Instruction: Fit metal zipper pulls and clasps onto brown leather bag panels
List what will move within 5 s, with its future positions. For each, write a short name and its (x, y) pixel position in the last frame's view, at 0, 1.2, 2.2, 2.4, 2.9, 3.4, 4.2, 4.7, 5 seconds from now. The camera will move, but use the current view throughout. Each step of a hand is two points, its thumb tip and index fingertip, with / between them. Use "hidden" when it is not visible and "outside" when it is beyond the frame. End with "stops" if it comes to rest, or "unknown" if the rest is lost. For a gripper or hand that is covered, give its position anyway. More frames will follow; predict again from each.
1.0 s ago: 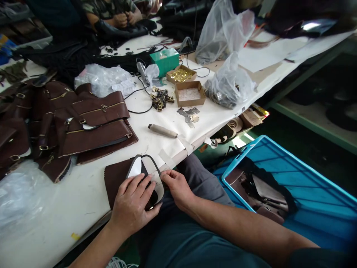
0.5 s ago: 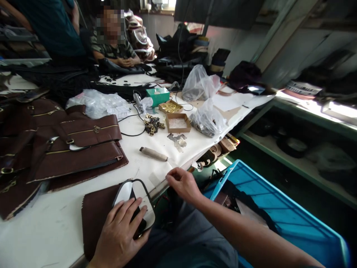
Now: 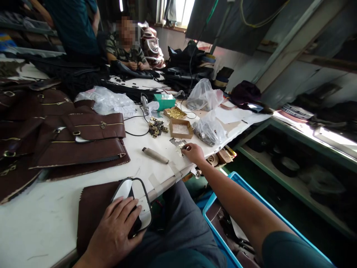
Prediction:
brown leather bag panel with white lining: (109, 208) (106, 207) (106, 204) (105, 203) (104, 205) (102, 202) (145, 244) (163, 220) (157, 219)
hand tool with wrapped handle: (156, 156) (156, 156) (143, 181) (143, 182) (145, 192) (143, 196) (164, 204) (153, 177) (143, 189)
small metal backing plate: (184, 147) (140, 203) (141, 204) (140, 205) (140, 206) (142, 212) (148, 225) (149, 215) (146, 214)
left hand: (144, 222)/(144, 207) (141, 224)/(141, 207) (142, 223)/(141, 207) (142, 223)/(141, 207) (141, 226)/(138, 208) (140, 225)/(139, 205) (138, 220)/(138, 201) (149, 220)/(151, 231) (139, 216)/(143, 226)
right hand: (184, 151)/(185, 148) (144, 187)/(142, 185) (132, 167)/(139, 176) (130, 172)/(138, 182) (133, 181)/(143, 189) (124, 198)/(135, 205) (157, 226)/(157, 226) (129, 197)/(139, 194) (126, 188)/(133, 192)

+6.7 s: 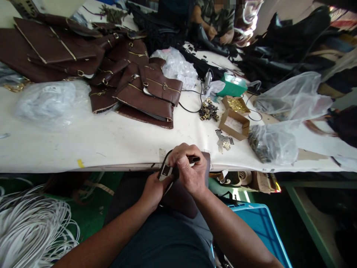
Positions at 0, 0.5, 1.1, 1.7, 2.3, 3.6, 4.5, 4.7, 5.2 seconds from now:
brown leather bag panel with white lining: (180, 190) (179, 192) (179, 190) (169, 191) (192, 210) (181, 196) (174, 202) stops
hand tool with wrapped handle: (185, 162) (178, 165) (186, 132) (190, 146) stops
small metal backing plate: (166, 170) (164, 173) (164, 179) (165, 179) (193, 195) (189, 180) hidden hidden hidden
curly strip of tape: hidden hidden (229, 180) (229, 180) (227, 180) (218, 173) (229, 194) (239, 197) (240, 202)
left hand: (174, 174)/(172, 177) (175, 176)/(172, 178) (169, 187)/(169, 182) (165, 185)/(162, 178) (195, 201)/(187, 199) (183, 185)/(183, 187) (188, 193)/(180, 188) (187, 185)/(181, 181) (191, 191)/(185, 185)
right hand: (175, 158)/(176, 162) (167, 162)/(170, 168) (178, 129)/(182, 130) (224, 178)/(217, 178) (235, 179)/(230, 179) (228, 181)/(228, 186) (189, 184)/(191, 184) (192, 187)/(193, 187) (197, 190)/(196, 192)

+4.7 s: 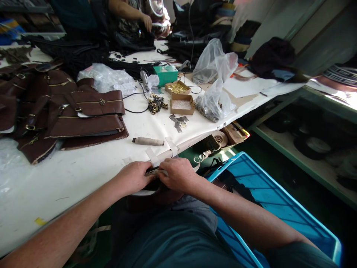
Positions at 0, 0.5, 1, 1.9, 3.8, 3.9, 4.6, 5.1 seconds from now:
brown leather bag panel with white lining: (152, 194) (150, 195) (153, 197) (163, 189) hidden hidden hidden hidden
brown leather bag panel with zipper: (98, 103) (98, 103) (98, 103) (98, 103) (97, 103) (98, 104) (105, 133) (110, 160)
gold metal clasp: hidden hidden hidden hidden hidden hidden (159, 106) (154, 126)
curly strip of tape: (201, 159) (204, 161) (205, 161) (198, 169) (187, 155) (176, 157) stops
left hand: (155, 175)/(152, 174) (160, 177)/(156, 175) (162, 179)/(161, 180) (163, 175)/(158, 179) (83, 119)/(84, 106) (82, 118)/(87, 109) unknown
right hand: (159, 173)/(163, 173) (164, 173)/(166, 175) (166, 182)/(168, 183) (201, 146)/(201, 154) (201, 152)/(199, 153) (187, 141)/(186, 142) (158, 111)/(158, 102) (155, 124)/(155, 123)

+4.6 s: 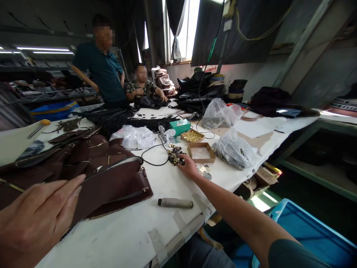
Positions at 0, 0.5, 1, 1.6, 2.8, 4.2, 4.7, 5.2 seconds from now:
brown leather bag panel with zipper: (129, 201) (134, 242) (130, 245) stops
gold metal clasp: (180, 160) (183, 193) outside outside outside (160, 261) (163, 265) outside
right hand: (179, 165)/(178, 155) (185, 193)/(182, 187) outside/(164, 246) outside/(160, 243) outside (168, 246)/outside outside outside

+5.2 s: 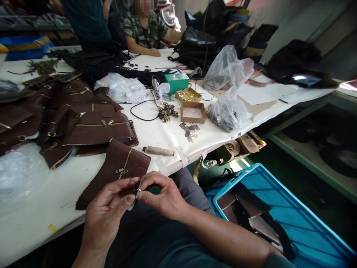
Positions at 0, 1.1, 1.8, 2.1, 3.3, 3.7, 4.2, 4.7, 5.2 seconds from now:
brown leather bag panel with zipper: (116, 171) (122, 180) (117, 182) (117, 189) (120, 211) (127, 213) (122, 223) (127, 218) (123, 222)
gold metal clasp: (137, 189) (142, 188) (144, 186) (121, 182) (123, 193) (125, 193) (124, 200) (127, 197) (133, 201)
left hand: (133, 194)/(126, 182) (127, 160)/(136, 151) (129, 159)/(125, 160) (112, 167)/(111, 168) (110, 200)/(125, 187) (117, 198)/(128, 184) (118, 199)/(130, 188) (118, 208)/(123, 198) (120, 208)/(122, 199)
right hand: (134, 199)/(140, 196) (140, 191)/(146, 191) (142, 189)/(148, 189) (120, 184)/(128, 185) (122, 196)/(129, 198) (123, 196)/(130, 199) (123, 202)/(131, 203) (125, 201)/(132, 201) (125, 210)/(134, 202)

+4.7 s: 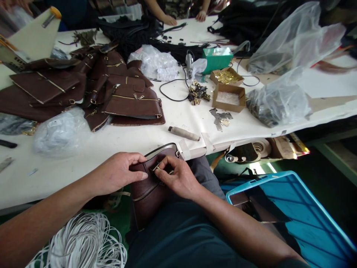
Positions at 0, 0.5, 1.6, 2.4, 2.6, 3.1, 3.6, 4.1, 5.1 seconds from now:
brown leather bag panel with zipper: (152, 186) (149, 188) (159, 164) (153, 195) (152, 193) (160, 171) (148, 166) (149, 165) (153, 150)
gold metal clasp: (156, 168) (162, 173) (159, 174) (161, 190) (160, 193) (159, 183) hidden hidden (163, 177)
left hand: (149, 175)/(152, 168) (151, 176)/(151, 169) (155, 178)/(151, 171) (154, 185)/(153, 175) (154, 188)/(157, 180) (153, 179)/(157, 177) (126, 184)/(144, 179) (165, 206)/(167, 191) (172, 178)/(176, 162)
right hand: (155, 170)/(160, 173) (154, 179)/(162, 174) (154, 181)/(160, 178) (163, 189)/(162, 168) (161, 191)/(162, 179) (162, 184)/(165, 181) (145, 193)/(158, 178) (168, 172)/(169, 176) (199, 148)/(200, 151)

